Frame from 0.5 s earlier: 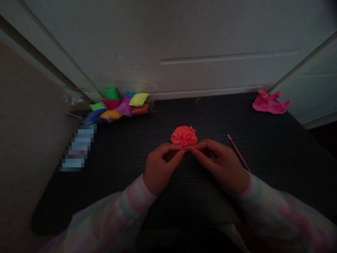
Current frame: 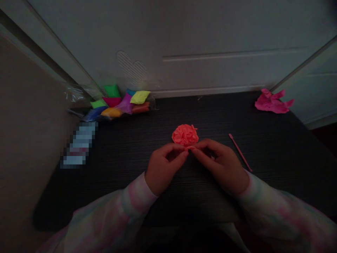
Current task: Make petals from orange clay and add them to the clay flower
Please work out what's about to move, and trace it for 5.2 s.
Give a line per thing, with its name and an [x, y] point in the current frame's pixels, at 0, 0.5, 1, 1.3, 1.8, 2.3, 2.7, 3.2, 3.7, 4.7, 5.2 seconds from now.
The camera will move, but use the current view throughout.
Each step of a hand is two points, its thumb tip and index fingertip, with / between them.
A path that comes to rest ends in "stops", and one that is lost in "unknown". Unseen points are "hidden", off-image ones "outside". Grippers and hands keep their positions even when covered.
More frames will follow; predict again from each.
small piece of orange clay: [189, 148] [188, 148] [189, 148] [189, 148] [189, 148] [189, 150] [194, 151] [195, 157] [195, 162] stops
left hand: [187, 154]/[187, 151] [186, 153]/[186, 152] [189, 153]/[191, 150] [188, 152]/[191, 148] [189, 152]/[192, 148] [189, 154]/[190, 150] [187, 153]/[192, 149] [192, 161]/[194, 160] [194, 163]/[193, 161] [196, 164]/[195, 157] [196, 164]/[194, 158]
right hand: [192, 152]/[190, 151] [192, 152]/[190, 150] [190, 152]/[189, 150] [192, 153]/[189, 148] [192, 153]/[189, 150] [192, 153]/[190, 152] [196, 152]/[194, 150] [196, 157]/[194, 154] [197, 163]/[196, 162] [197, 158]/[199, 159] [196, 161]/[198, 160]

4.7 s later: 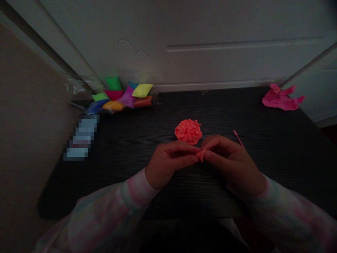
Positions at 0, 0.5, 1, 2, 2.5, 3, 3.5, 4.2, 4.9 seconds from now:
small piece of orange clay: [201, 155] [201, 157] [201, 162] [200, 157] [197, 148] [197, 151] [189, 157] hidden hidden
tiny orange clay petal: hidden hidden hidden hidden hidden hidden [181, 140] [173, 131] [174, 131]
left hand: [199, 160]/[199, 153] [200, 159]/[198, 154] [201, 160]/[198, 157] [197, 157]/[199, 157] [192, 149]/[193, 146] [195, 151]/[196, 151] [182, 143]/[185, 141] [172, 131]/[169, 130] [174, 130]/[170, 129]
right hand: [201, 154]/[204, 154] [200, 156]/[202, 155] [203, 159]/[203, 162] [199, 154]/[200, 161] [198, 152]/[198, 150] [196, 151]/[194, 155] [193, 156]/[191, 159] [203, 130]/[202, 128] [198, 135]/[198, 129]

